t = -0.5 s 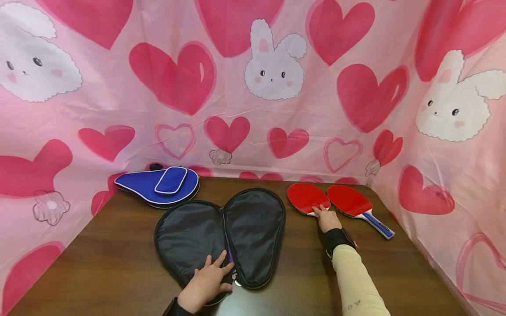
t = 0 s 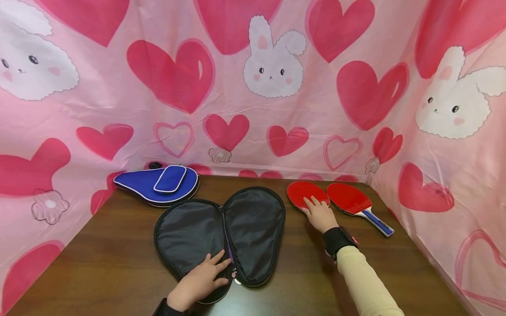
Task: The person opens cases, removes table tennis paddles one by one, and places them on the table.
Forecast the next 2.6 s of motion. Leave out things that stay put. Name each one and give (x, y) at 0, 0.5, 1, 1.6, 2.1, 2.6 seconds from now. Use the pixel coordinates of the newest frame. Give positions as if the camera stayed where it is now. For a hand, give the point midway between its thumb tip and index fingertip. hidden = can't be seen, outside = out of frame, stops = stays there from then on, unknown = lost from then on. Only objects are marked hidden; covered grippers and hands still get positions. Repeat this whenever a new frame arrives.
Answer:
purple paddle case with black lining: (221, 240) (221, 240) (222, 239) (250, 226) (255, 229) (256, 230)
left hand: (226, 274) (181, 252) (173, 244) (254, 263) (266, 273) (266, 273)
right hand: (301, 207) (273, 231) (273, 237) (273, 235) (275, 238) (277, 209)

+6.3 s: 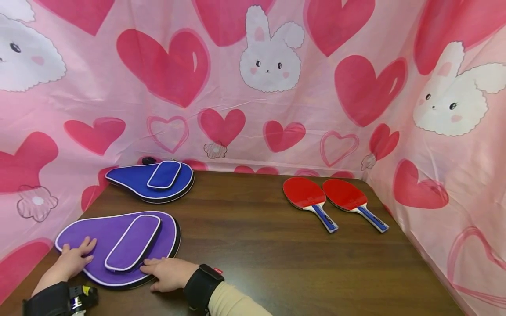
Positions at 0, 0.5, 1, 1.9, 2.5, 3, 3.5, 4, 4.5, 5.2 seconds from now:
blue paddle case: (153, 180) (153, 180) (153, 180) (153, 179) (171, 182) (194, 188) (210, 196) (225, 206) (235, 209) (248, 217)
right hand: (137, 283) (138, 287) (192, 263) (229, 244) (230, 240) (238, 237) (238, 232) (241, 216) (244, 223) (251, 238)

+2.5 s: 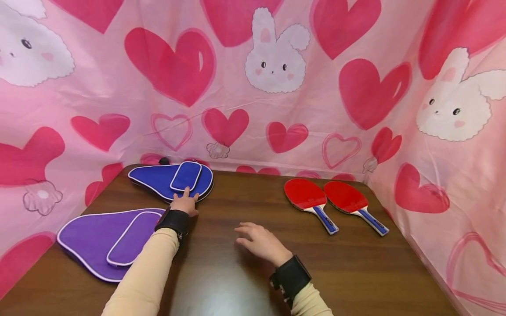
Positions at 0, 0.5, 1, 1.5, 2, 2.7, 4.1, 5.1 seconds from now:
blue paddle case: (174, 180) (196, 186) (212, 195) (227, 205) (236, 208) (249, 217) (254, 221) (254, 220)
left hand: (192, 205) (206, 216) (217, 229) (224, 245) (226, 248) (228, 253) (242, 235) (244, 236)
right hand: (231, 239) (239, 236) (239, 231) (242, 215) (245, 222) (251, 237) (280, 242) (277, 245)

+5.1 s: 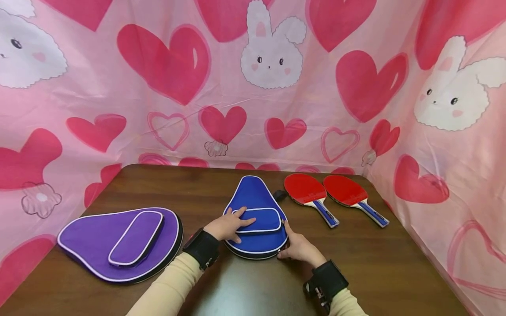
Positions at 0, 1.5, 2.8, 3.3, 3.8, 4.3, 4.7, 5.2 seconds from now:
left hand: (245, 234) (245, 234) (247, 235) (252, 244) (255, 236) unknown
right hand: (279, 241) (275, 261) (271, 259) (291, 242) (291, 238) (289, 249) (278, 262) (283, 254)

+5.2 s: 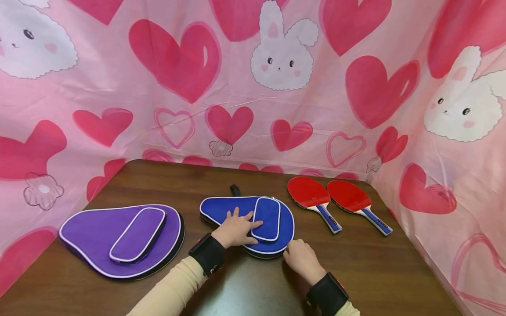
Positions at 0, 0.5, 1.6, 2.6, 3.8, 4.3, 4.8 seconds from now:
left hand: (257, 236) (262, 239) (257, 236) (249, 242) (252, 242) (256, 241) (269, 234)
right hand: (286, 258) (296, 241) (273, 260) (287, 232) (271, 246) (270, 241) unknown

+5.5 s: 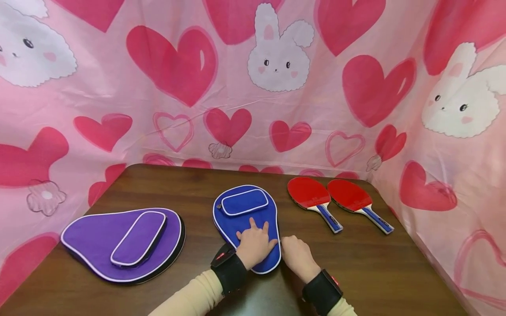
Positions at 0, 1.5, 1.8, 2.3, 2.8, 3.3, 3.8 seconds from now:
blue paddle case: (248, 224) (244, 231) stops

